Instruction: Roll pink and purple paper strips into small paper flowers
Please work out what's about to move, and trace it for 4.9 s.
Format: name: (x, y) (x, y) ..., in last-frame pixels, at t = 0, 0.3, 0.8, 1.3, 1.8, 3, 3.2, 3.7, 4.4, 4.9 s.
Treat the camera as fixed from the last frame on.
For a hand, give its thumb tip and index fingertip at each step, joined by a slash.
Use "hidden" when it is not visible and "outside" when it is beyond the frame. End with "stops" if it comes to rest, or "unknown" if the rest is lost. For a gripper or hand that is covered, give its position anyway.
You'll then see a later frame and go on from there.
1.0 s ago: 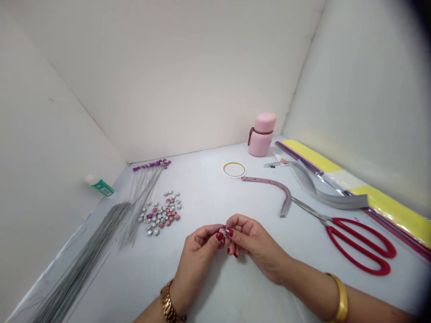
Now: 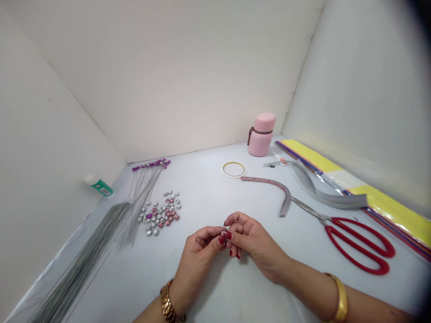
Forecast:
small folded pink paper piece: (224, 231) (223, 232) (223, 233) (222, 232) (223, 235) (225, 244) (224, 243) (225, 249) (225, 238) (223, 241)
left hand: (227, 235)/(232, 235) (225, 232)/(231, 232) (225, 235)/(230, 235) (223, 235)/(228, 235) (226, 239)/(230, 234) (222, 236)/(226, 251) (222, 231)/(228, 248) (226, 238)/(224, 251) (214, 232)/(220, 249) (219, 234)/(222, 249)
right hand: (225, 232)/(228, 228) (225, 227)/(227, 235) (225, 228)/(227, 242) (225, 229)/(227, 243) (226, 231)/(228, 244) (222, 233)/(224, 253) (223, 234)/(225, 253) (225, 251)/(228, 260) (225, 239)/(226, 253) (224, 245)/(227, 257)

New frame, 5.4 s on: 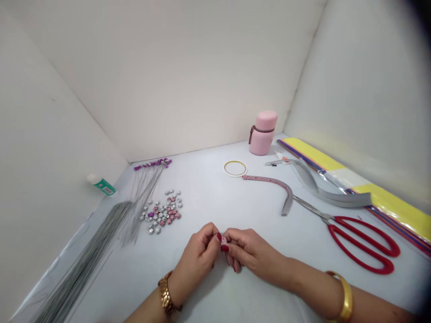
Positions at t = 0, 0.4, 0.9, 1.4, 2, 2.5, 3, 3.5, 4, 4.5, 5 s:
left hand: (221, 234)/(220, 248) (213, 229)/(217, 246) (221, 232)/(221, 248) (220, 230)/(221, 246) (223, 231)/(229, 244) (223, 232)/(228, 246) (228, 235)/(230, 237) (227, 233)/(230, 235) stops
right hand: (225, 244)/(229, 256) (226, 237)/(226, 251) (224, 240)/(224, 245) (226, 241)/(224, 244) (228, 238)/(228, 239) (227, 231)/(229, 238) (227, 228)/(231, 236) stops

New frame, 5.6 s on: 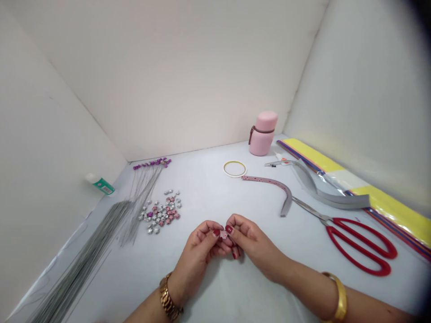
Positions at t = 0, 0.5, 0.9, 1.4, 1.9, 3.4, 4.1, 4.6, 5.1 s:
red-handled scissors: (348, 235) (348, 235) (348, 235) (341, 236) (351, 239) (256, 255) (255, 255) (310, 225) (331, 235)
left hand: (221, 230)/(223, 231) (223, 230)/(225, 233) (226, 232)/(228, 237) (221, 230)/(223, 232) (222, 230)/(223, 231) (227, 236)/(229, 237) (226, 236)/(230, 240) (225, 233)/(228, 234) (225, 235)/(227, 232)
right hand: (226, 225)/(229, 236) (226, 229)/(229, 237) (227, 231)/(228, 240) (362, 242)/(343, 226) (336, 241)/(339, 221) (262, 259)/(242, 239) (264, 260)/(243, 245) (306, 222)/(301, 210) (310, 224)/(305, 215)

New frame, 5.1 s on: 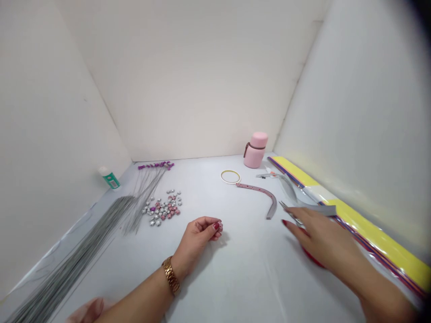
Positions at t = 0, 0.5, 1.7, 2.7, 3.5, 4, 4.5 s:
red-handled scissors: (301, 229) (311, 234) stops
left hand: (220, 224)/(222, 224) (219, 222)/(222, 223) (216, 234)/(222, 232) (216, 230)/(218, 237) (215, 233)/(215, 242) (215, 232)/(215, 243) (216, 224)/(220, 238)
right hand: (288, 222)/(284, 215) (221, 220)/(223, 234) (223, 233)/(221, 242) (222, 224)/(225, 239) (223, 235)/(222, 243) (222, 233)/(221, 243) (223, 225)/(213, 227)

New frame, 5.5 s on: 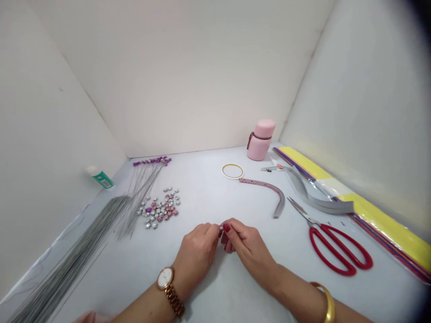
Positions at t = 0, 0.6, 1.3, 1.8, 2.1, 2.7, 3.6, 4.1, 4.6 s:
left hand: (216, 235)/(220, 244) (219, 232)/(222, 242) (220, 237)/(216, 250) (219, 239)/(217, 247) (219, 240)/(216, 250) (220, 235)/(221, 244) (219, 236)/(225, 228) stops
right hand: (227, 227)/(222, 239) (226, 230)/(221, 233) (222, 236)/(219, 239) (226, 236)/(220, 240) (227, 238)/(220, 244) (226, 234)/(215, 226) (227, 230)/(220, 228) stops

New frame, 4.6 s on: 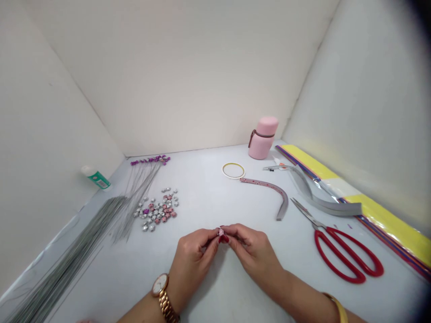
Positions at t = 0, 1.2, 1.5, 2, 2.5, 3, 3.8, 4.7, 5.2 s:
left hand: (218, 241)/(226, 235) (218, 239)/(224, 234) (217, 241)/(222, 236) (216, 242)/(217, 248) (218, 240)/(224, 237) stops

